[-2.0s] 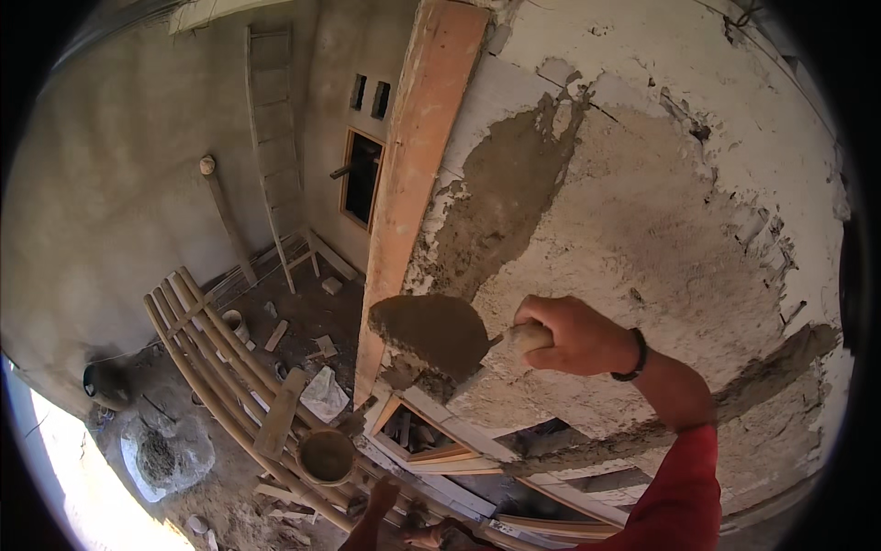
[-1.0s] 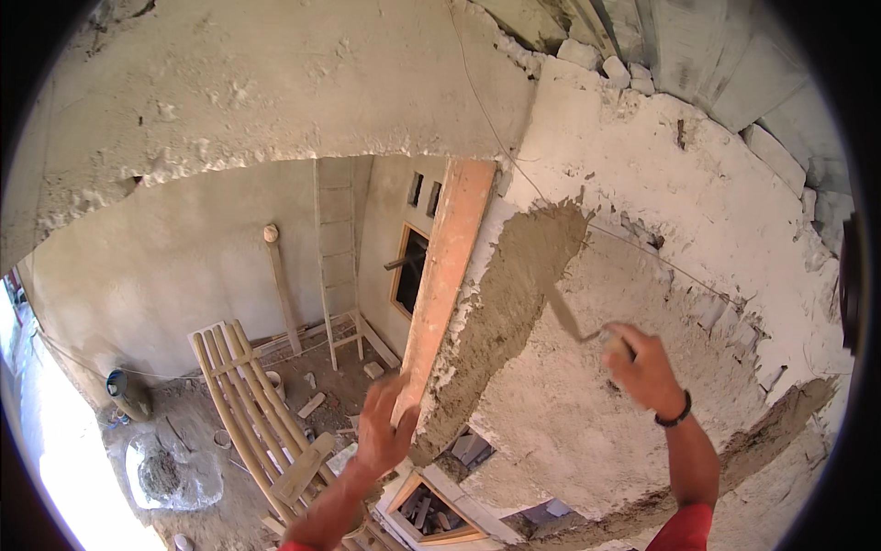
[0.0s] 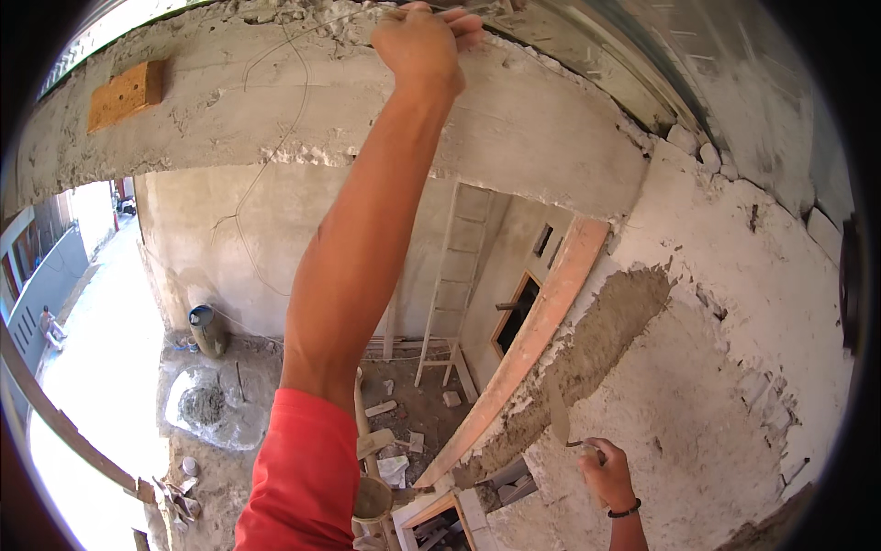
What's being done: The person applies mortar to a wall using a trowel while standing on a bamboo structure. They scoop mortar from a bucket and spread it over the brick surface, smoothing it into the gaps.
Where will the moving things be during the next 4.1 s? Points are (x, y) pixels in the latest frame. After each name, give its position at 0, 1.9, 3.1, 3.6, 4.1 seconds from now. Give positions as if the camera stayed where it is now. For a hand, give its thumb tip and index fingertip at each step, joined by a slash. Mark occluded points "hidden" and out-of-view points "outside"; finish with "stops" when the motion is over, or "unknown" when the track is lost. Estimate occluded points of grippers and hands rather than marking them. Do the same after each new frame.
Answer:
steel trowel with wooden handle: (564, 427) (425, 528) (367, 503) (371, 500) (477, 472)
right hand: (582, 460)/(584, 446) (435, 550)/(443, 545) (369, 507)/(372, 503) (381, 521)/(385, 512) (495, 498)/(505, 484)

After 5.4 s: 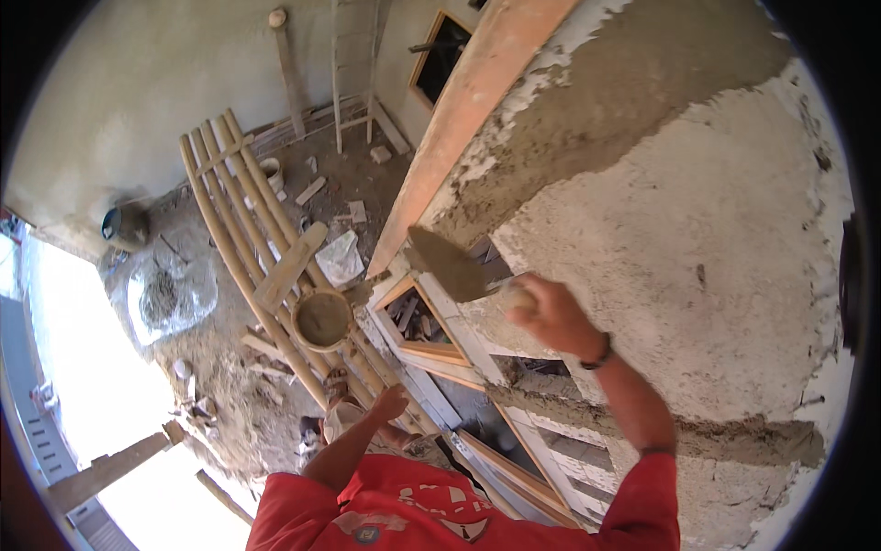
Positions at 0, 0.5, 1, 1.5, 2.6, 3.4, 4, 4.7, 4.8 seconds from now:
steel trowel with wooden handle: (468, 274) (380, 345) (352, 314) (332, 331) (518, 238) (488, 270) (548, 254) (420, 338) (408, 345)
left hand: (407, 400)/(405, 389) (410, 421)/(407, 411) (413, 404)/(410, 393) (416, 405)/(410, 395) (405, 373)/(405, 362) (385, 382)/(383, 371) (380, 369)/(376, 356) (425, 379)/(420, 366) (427, 381)/(423, 369)
right hand: (510, 314)/(516, 292) (398, 355)/(398, 346) (365, 327)/(366, 324) (340, 339)/(340, 329) (560, 292)/(572, 260) (571, 308)/(557, 280) (586, 294)/(592, 272) (451, 359)/(454, 343) (434, 359)/(435, 344)

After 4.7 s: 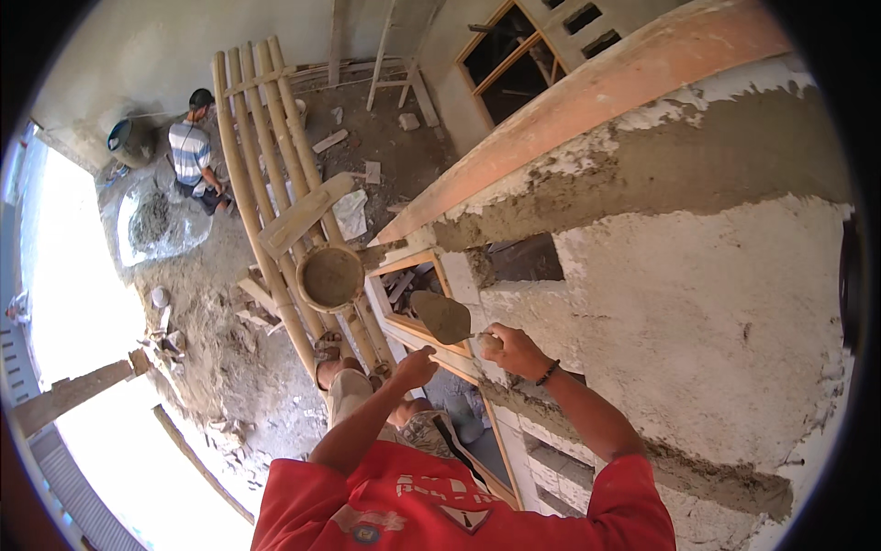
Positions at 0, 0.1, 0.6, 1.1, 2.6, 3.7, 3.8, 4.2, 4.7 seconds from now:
steel trowel with wooden handle: (453, 322) (431, 326) (365, 267) (332, 273) (357, 277) (413, 282) (388, 290) (365, 268) (334, 283)
left hand: (436, 365)/(432, 350) (437, 367)/(433, 352) (414, 364)/(412, 353) (418, 359)/(416, 348) (412, 371)/(410, 365) (411, 360)/(415, 349) (407, 360)/(412, 349) (393, 351)/(400, 338) (388, 346)/(393, 333)
right hand: (484, 352)/(487, 335) (457, 347)/(459, 331) (378, 277)/(379, 271) (341, 283)/(344, 282) (377, 300)/(382, 289) (433, 304)/(434, 295) (410, 304)/(409, 295) (379, 278)/(378, 274) (355, 296)/(353, 285)

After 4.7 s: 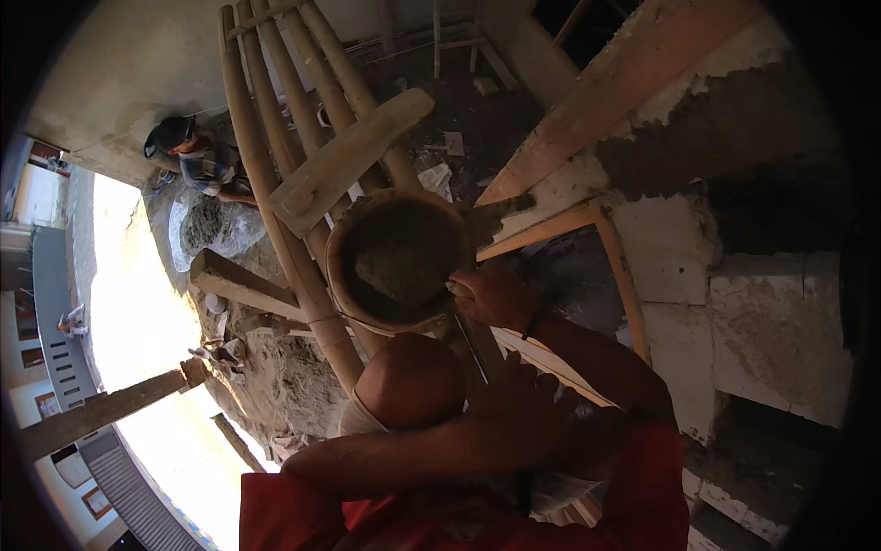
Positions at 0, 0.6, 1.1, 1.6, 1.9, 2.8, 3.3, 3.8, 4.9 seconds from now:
steel trowel with wooden handle: (416, 275) (536, 266) (746, 181) (461, 237) (409, 268) (631, 253) (726, 248) (467, 233) (590, 240)
right hand: (461, 302)/(456, 277) (605, 321)/(607, 281) (753, 238)/(756, 217) (503, 260)/(506, 253) (443, 287)/(435, 266) (688, 332)/(690, 286) (721, 282)/(725, 249) (503, 253)/(504, 246) (653, 321)/(663, 269)

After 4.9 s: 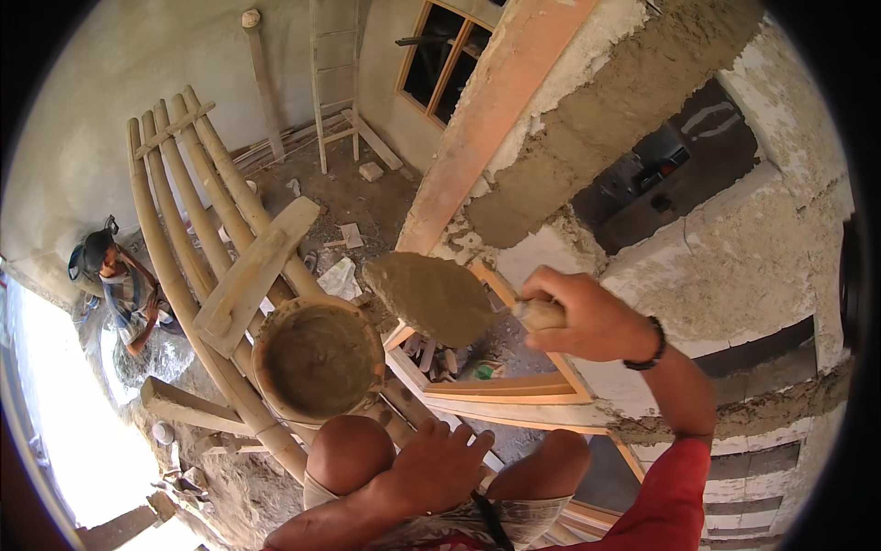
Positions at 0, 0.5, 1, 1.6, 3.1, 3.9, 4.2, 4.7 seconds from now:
steel trowel with wooden handle: (454, 302) (714, 121) (425, 327) (329, 359) (743, 178) (660, 162) (692, 108) (770, 66)
left hand: (485, 470)/(484, 435) (482, 470)/(483, 434) (492, 471)/(494, 441) (493, 468)/(490, 442) (476, 458)/(479, 424) (490, 455)/(490, 422) (495, 452)/(492, 420) (501, 457)/(498, 425)
right hand: (534, 345)/(528, 300) (731, 175)/(727, 157) (485, 337)/(474, 316) (358, 366)/(347, 347) (810, 275)/(785, 223) (716, 195)/(713, 170) (749, 149)/(745, 133) unknown

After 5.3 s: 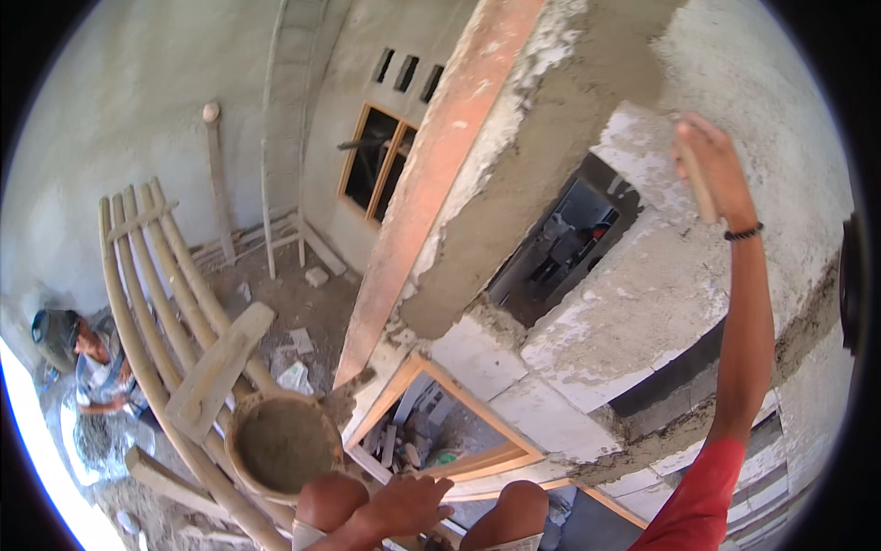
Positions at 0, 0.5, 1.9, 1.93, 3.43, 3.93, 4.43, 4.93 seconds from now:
steel trowel with wooden handle: (661, 113) (340, 419) (349, 396) (360, 389) (591, 182) (644, 79) (709, 21) (686, 50)
left hand: (449, 511)/(444, 485) (465, 520)/(458, 503) (440, 523)/(438, 495) (438, 520)/(437, 492) (441, 511)/(435, 484) (447, 509)/(442, 480) (443, 513)/(440, 483) (438, 511)/(435, 486)
right hand: (676, 126)/(670, 122) (389, 417)/(374, 404) (392, 416)/(387, 397) (407, 408)/(402, 387) (633, 192)/(633, 171) (691, 91)/(695, 78) (737, 43)/(714, 29) (709, 77)/(699, 80)

